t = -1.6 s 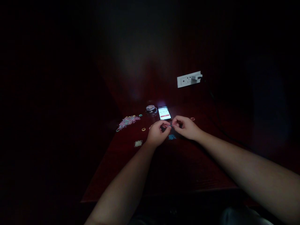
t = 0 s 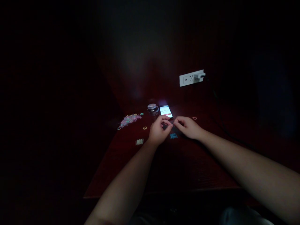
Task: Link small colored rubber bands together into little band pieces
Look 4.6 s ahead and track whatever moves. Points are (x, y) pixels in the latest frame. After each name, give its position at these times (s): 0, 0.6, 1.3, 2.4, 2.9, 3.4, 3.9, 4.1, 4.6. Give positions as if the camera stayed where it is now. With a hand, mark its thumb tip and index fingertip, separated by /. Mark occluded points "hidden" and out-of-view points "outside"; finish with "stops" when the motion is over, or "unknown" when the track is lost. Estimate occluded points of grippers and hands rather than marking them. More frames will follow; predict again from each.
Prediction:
left hand: (171, 125)/(170, 120) (171, 125)/(168, 119) (172, 126)/(169, 121) (170, 126)/(172, 125) (169, 126)/(171, 125) (171, 127)/(171, 128) (169, 125)/(169, 125) stops
right hand: (174, 123)/(176, 127) (175, 125)/(175, 123) (174, 124)/(174, 125) (175, 123)/(175, 125) (173, 126)/(174, 128) (174, 124)/(175, 125) (173, 128)/(173, 129) stops

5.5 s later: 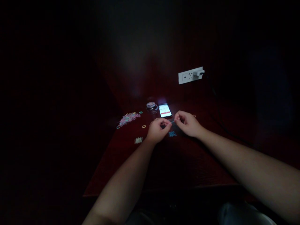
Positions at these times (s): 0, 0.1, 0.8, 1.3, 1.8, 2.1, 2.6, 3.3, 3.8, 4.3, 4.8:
right hand: (175, 121)/(176, 123) (173, 125)/(175, 127) (173, 122)/(175, 124) (174, 121)/(175, 123) (174, 121)/(175, 123) (174, 120)/(174, 122) (172, 125)/(171, 123) (172, 125)/(170, 125) (172, 124)/(174, 125) (174, 121)/(174, 123) (173, 126)/(171, 121)

